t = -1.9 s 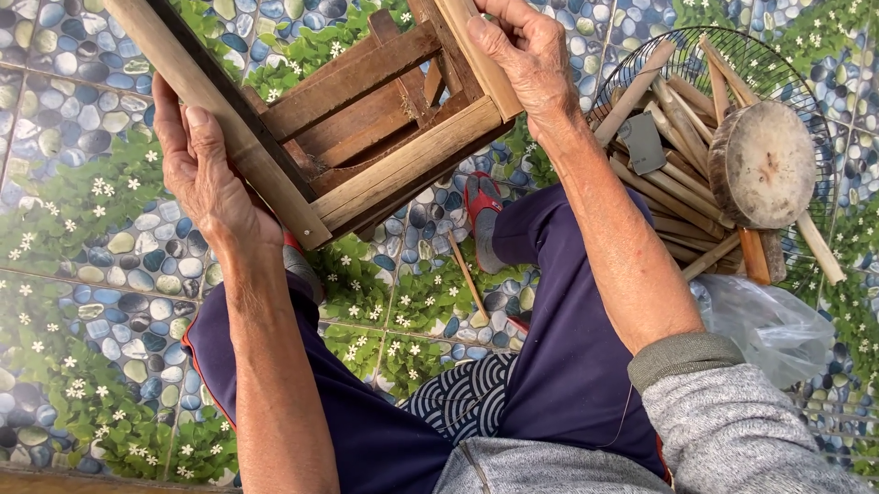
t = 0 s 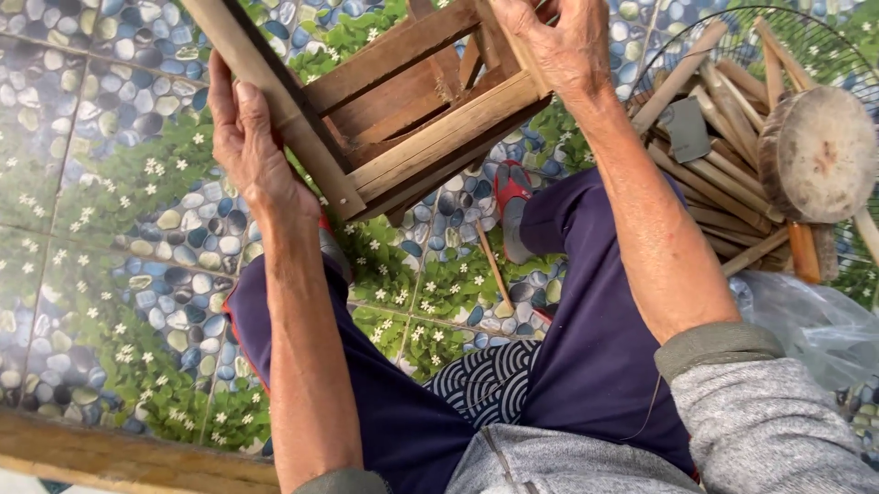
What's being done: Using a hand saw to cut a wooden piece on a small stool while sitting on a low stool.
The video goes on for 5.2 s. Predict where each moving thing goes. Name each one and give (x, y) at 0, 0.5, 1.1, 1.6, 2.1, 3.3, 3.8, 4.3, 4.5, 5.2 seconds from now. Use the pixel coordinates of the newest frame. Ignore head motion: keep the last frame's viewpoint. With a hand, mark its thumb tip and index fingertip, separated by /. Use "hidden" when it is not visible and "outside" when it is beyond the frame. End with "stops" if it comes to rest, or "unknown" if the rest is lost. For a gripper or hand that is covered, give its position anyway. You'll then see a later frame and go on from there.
U-shaped bamboo frame: (444, 136) (447, 137) (428, 140) (449, 140) (410, 148) (438, 137) (439, 122) (443, 117) (439, 115) (420, 152)
short bamboo piece: hidden hidden hidden hidden hidden (682, 34) (522, 94) (505, 101) (496, 101) (512, 85)
left hand: (246, 88)/(212, 58) (260, 94)/(216, 62) (281, 97)/(291, 86) (346, 98)/(350, 78) (251, 106)/(231, 68) (235, 99)/(220, 74) (261, 107)/(226, 79) (280, 112)/(241, 76) (278, 111)/(240, 74) (313, 173)/(282, 130)
right hand: (508, 16)/outside outside (699, 48)/(697, 57) (700, 218)/(701, 212) (695, 178)/(685, 161) outside (599, 57)/(613, 26) (560, 73)/(576, 49) (533, 88)/(538, 73) (525, 88)/(522, 84)

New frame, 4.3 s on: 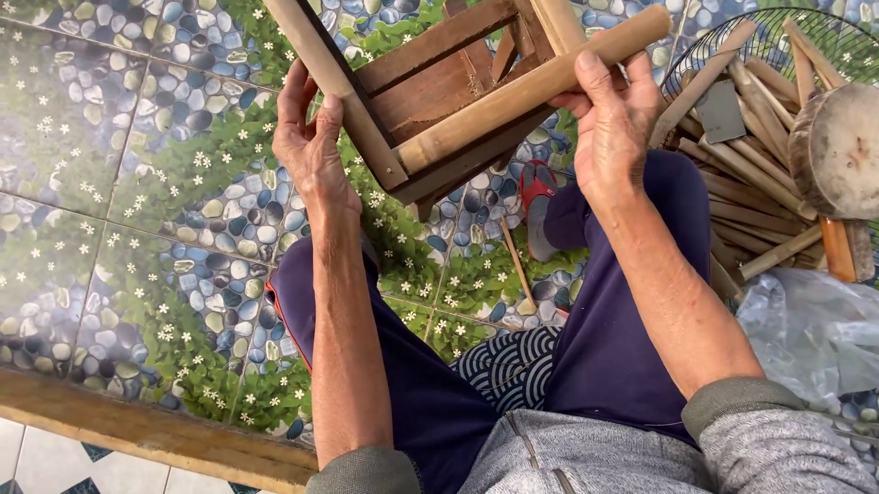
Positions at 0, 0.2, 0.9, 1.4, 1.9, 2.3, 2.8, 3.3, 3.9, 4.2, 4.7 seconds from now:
U-shaped bamboo frame: (475, 104) (473, 102) (460, 135) (458, 145) (473, 137) (474, 128) (478, 133) (469, 132) (417, 166) (363, 167) (363, 164)
short bamboo piece: (533, 89) (525, 89) (541, 73) (541, 81) (522, 87) (521, 86) (519, 83) (581, 74) (528, 121) (508, 115) (501, 112)
left hand: (332, 96)/(299, 65) (330, 95)/(298, 64) (358, 150)/(331, 114) (380, 162)/(338, 113) (371, 148)/(335, 114) (370, 152)/(330, 118) (370, 150)/(331, 117) (366, 153)/(340, 117) stops
right hand: (585, 62)/(600, 41) (560, 75)/(565, 63) (552, 76)/(550, 73) (548, 81)/(541, 81) (533, 89)/(529, 87) (537, 79)/(527, 95) (530, 81)/(524, 102) (577, 99)/(579, 66) (524, 144)/(500, 111) (502, 132)/(475, 106) (495, 128)/(471, 103)

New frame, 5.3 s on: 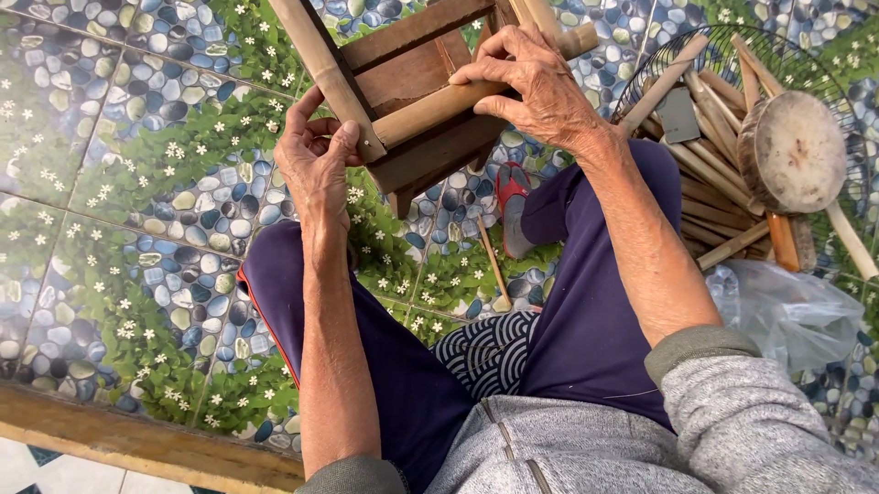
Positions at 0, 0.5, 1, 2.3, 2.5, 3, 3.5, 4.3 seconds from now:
U-shaped bamboo frame: (357, 126) (358, 128) (358, 129) (464, 89) stops
short bamboo piece: (483, 86) (490, 81) (494, 80) (517, 76) (518, 76) (566, 42) (493, 101) (219, 361)
left hand: (349, 121)/(323, 88) (354, 117)/(323, 87) (356, 118)/(326, 86) (549, 76)/(549, 46) (551, 78)/(552, 48) (591, 50)/(604, 12) (548, 85)/(555, 39) (243, 363)/(199, 341)
right hand: (473, 99)/(456, 75) (477, 90)/(464, 67) (478, 91)/(465, 66) (585, 32)/(595, 6) (587, 33)/(593, 9) (657, 6)/outside outside unknown

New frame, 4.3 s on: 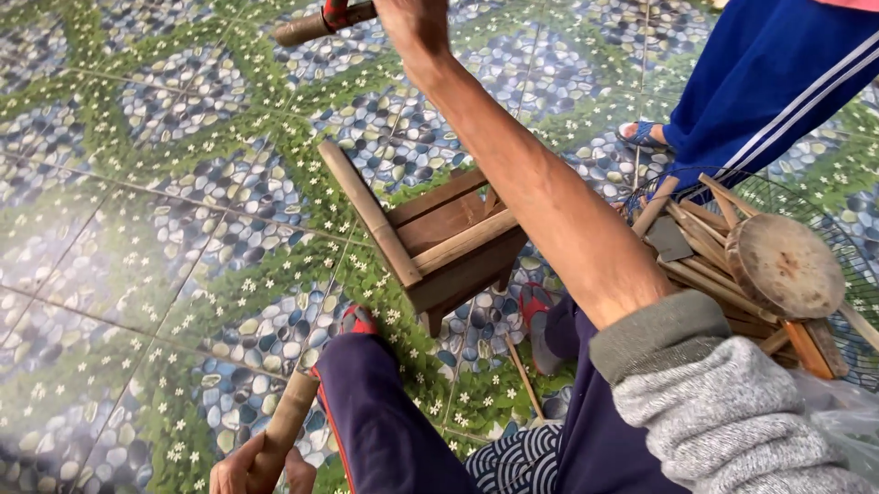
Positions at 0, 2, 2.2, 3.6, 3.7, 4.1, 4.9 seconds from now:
short bamboo piece: (268, 460) outside outside outside outside (367, 366) (485, 203)
red bow saw: hidden hidden outside outside outside outside (709, 208)
left hand: (286, 465)/(256, 440) outside outside outside outside (416, 342)/(403, 336) (520, 200)/(517, 185)

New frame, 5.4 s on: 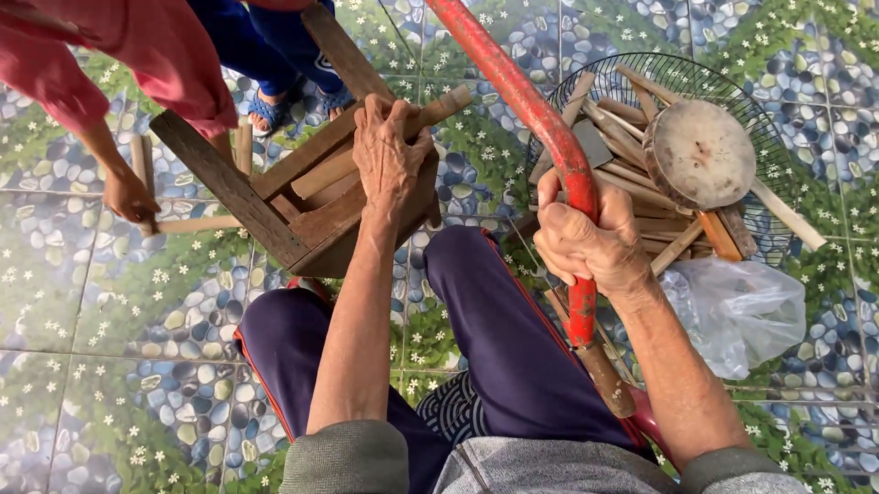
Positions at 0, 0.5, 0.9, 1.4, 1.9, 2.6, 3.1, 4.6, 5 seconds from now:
short bamboo piece: (382, 140) (381, 143) (382, 143) (383, 141) (384, 143) (381, 145) (380, 144) (380, 147) (405, 135)
red bow saw: (543, 121) (528, 132) (529, 143) (541, 160) (540, 158) (551, 135) (561, 115) (537, 85) (508, 24)
left hand: (421, 133)/(410, 118) (424, 135)/(407, 117) (414, 134)/(408, 77) (413, 118)/(420, 83) (416, 128)/(418, 80) (389, 146)/(373, 147) (392, 149)/(374, 145) (387, 146)/(371, 153) (440, 157)/(403, 157)
right hand: (548, 208)/(538, 204) (532, 214)/(530, 210) (534, 229)/(528, 226) (515, 278)/(532, 224) (517, 301)/(516, 269) (522, 296)/(514, 279) (519, 279)/(512, 270) (487, 231)/(481, 228) (483, 201)/(479, 192)

